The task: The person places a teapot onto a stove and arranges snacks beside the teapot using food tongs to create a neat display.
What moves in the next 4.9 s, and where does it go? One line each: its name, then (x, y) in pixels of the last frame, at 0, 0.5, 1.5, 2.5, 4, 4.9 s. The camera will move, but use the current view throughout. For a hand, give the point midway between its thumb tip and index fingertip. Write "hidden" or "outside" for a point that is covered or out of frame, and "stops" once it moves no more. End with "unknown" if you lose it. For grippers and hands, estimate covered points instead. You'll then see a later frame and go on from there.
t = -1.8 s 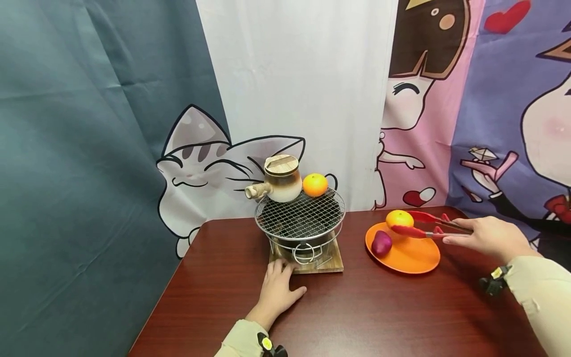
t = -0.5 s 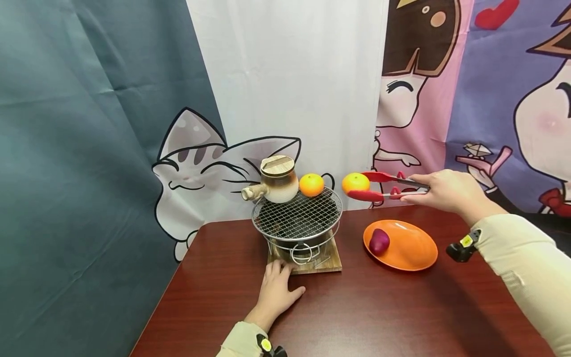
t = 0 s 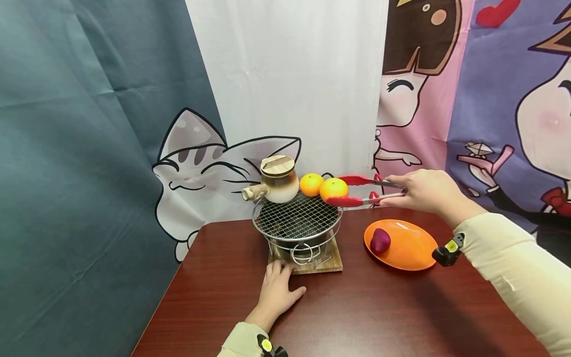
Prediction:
red-tipped metal tongs: (375, 190) (365, 197) (367, 197) (417, 213) (414, 244) (413, 245)
orange fruit: (334, 191) (326, 199) (321, 201) stops
right hand: (385, 193) (375, 199) (379, 198) (432, 217) (428, 249) (428, 248)

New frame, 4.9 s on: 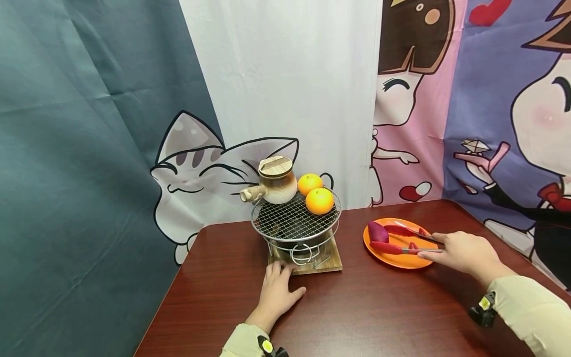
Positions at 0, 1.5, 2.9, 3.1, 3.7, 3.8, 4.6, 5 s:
red-tipped metal tongs: (412, 243) (409, 244) (409, 200) (407, 196) (374, 187) (369, 187) (335, 200) (328, 207)
purple sweet potato: (378, 234) (376, 234) (367, 191) (362, 185) (328, 180) (322, 181) (291, 198) (287, 208)
right hand: (427, 246) (422, 248) (425, 204) (421, 198) (389, 188) (383, 189) (347, 202) (339, 207)

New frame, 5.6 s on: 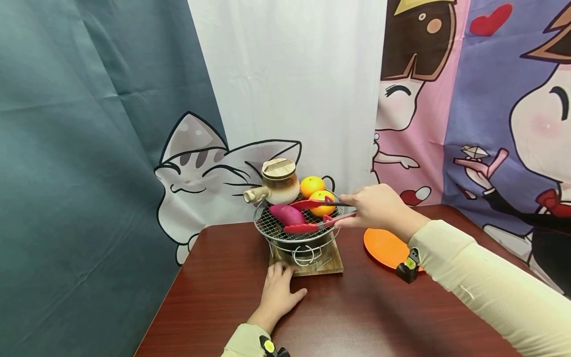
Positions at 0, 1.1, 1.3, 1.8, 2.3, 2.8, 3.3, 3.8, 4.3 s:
red-tipped metal tongs: (328, 213) (335, 206) (344, 191) (397, 175) (432, 191) (446, 213) (457, 226) (460, 236) (463, 245)
right hand: (338, 213) (347, 207) (357, 195) (409, 178) (447, 198) (461, 227) (472, 242) (474, 252) (476, 255)

